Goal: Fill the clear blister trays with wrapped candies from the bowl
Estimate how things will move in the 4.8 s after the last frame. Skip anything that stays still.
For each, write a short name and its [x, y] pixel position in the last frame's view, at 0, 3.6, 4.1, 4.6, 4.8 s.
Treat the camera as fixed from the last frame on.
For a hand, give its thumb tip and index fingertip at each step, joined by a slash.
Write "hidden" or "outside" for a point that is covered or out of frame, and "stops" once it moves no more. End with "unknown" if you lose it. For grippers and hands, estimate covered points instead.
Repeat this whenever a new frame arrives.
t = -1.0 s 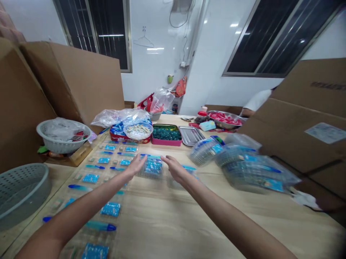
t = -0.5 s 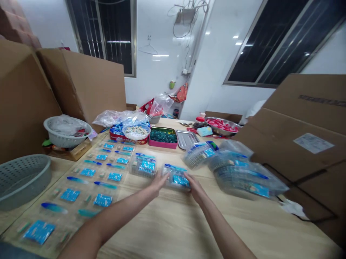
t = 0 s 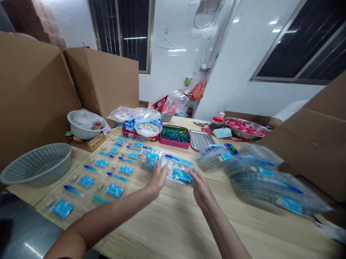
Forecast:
stack of filled blister trays: [179, 171] hidden [181, 147] stops
blister tray with blue pen set: [98, 204] [98, 204] [98, 204] [98, 204] [93, 217]

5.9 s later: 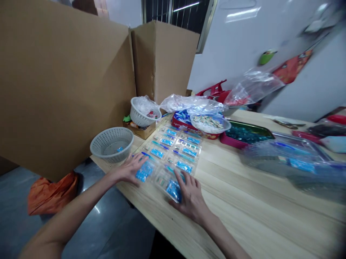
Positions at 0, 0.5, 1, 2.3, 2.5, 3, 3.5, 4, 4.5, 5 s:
blister tray with blue pen set: [143, 170] [146, 171] [146, 175] [151, 176] stops
blister tray with blue pen set: [172, 186] [172, 184] [173, 188] [190, 179] stops
blister tray with blue pen set: [166, 141] [166, 141] [166, 141] [169, 143] [168, 146] [166, 149] [176, 133] [178, 139] [181, 139] hidden
blister tray with blue pen set: [189, 151] [189, 151] [189, 151] [187, 150] [187, 153] [194, 166] [195, 144] [205, 157] [210, 159] [190, 146]
left hand: [140, 187]/[149, 158] [142, 181]/[156, 157] [140, 183]/[156, 160] [169, 149]/[174, 133] [169, 152]/[175, 137] [165, 151]/[174, 139] [174, 137]/[181, 125] [176, 144]/[184, 131] [180, 145]/[189, 132] [176, 148]/[178, 137]
right hand: [172, 199]/[174, 171] [173, 199]/[173, 167] [178, 202]/[173, 169] [184, 152]/[188, 138] [185, 158]/[188, 142] [195, 173]/[190, 152] [196, 152]/[193, 134] [207, 167]/[201, 145] [213, 170]/[208, 148] [192, 155]/[189, 134]

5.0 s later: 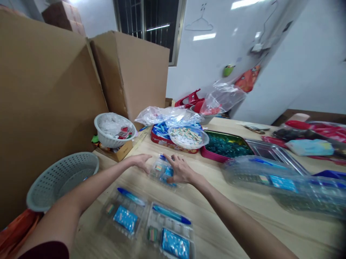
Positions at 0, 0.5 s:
blister tray with blue pen set: [165, 171] [163, 179]
left hand: [150, 175]/[154, 157] [119, 241]/[132, 188]
right hand: [168, 183]/[164, 156] [164, 248]/[159, 192]

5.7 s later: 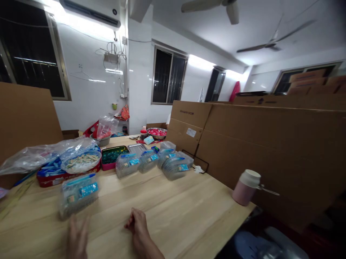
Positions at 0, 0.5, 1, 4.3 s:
pink tin of teal pieces: [114, 156] [114, 156] [114, 156] [130, 139]
left hand: [103, 215]/[91, 202] [165, 189]/[159, 181] [171, 192]/[167, 182] [119, 142]/[118, 142]
right hand: [131, 206]/[132, 215] [168, 192]/[155, 185] [174, 189]/[163, 183] [145, 135]/[144, 136]

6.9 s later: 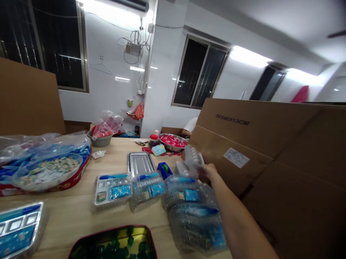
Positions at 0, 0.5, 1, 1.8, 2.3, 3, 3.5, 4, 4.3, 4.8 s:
pink tin of teal pieces: [114, 246] [114, 246] [114, 246] outside outside outside outside outside outside outside
stack of empty clear blister trays: hidden [195, 158] outside hidden hidden hidden hidden hidden hidden hidden

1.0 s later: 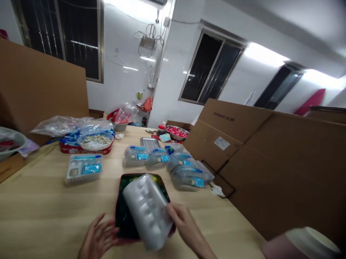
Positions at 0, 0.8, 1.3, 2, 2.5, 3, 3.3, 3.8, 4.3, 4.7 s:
pink tin of teal pieces: [135, 205] [153, 201] [141, 197] [136, 204] [138, 197] [127, 192] stops
stack of empty clear blister trays: [148, 211] outside outside outside outside outside outside outside outside outside
right hand: [167, 201]/[171, 217] [172, 213]/[172, 209] [149, 215]/[156, 204] outside [160, 192]/[159, 188] [146, 192]/[151, 185] outside outside outside outside

